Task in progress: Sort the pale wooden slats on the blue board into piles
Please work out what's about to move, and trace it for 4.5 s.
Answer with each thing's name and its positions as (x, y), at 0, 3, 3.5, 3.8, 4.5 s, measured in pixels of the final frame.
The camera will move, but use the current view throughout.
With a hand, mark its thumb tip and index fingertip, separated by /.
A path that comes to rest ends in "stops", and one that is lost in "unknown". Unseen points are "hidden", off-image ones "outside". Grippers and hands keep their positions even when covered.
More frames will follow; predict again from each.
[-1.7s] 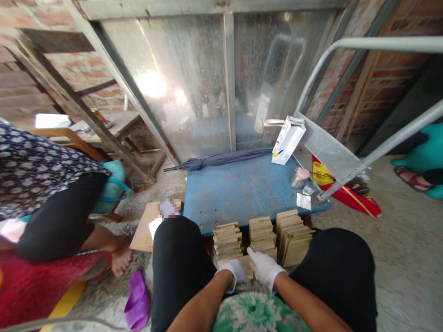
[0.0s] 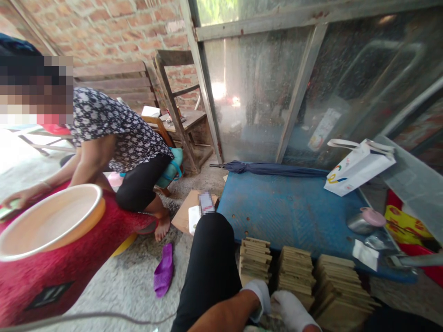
pale wooden slat: hidden (281, 263) (285, 250) (270, 215) hidden
right hand: (272, 307)/(270, 309) (298, 253)/(286, 265) (292, 243)/(288, 257) (309, 233)/(309, 245) (307, 244)/(303, 251)

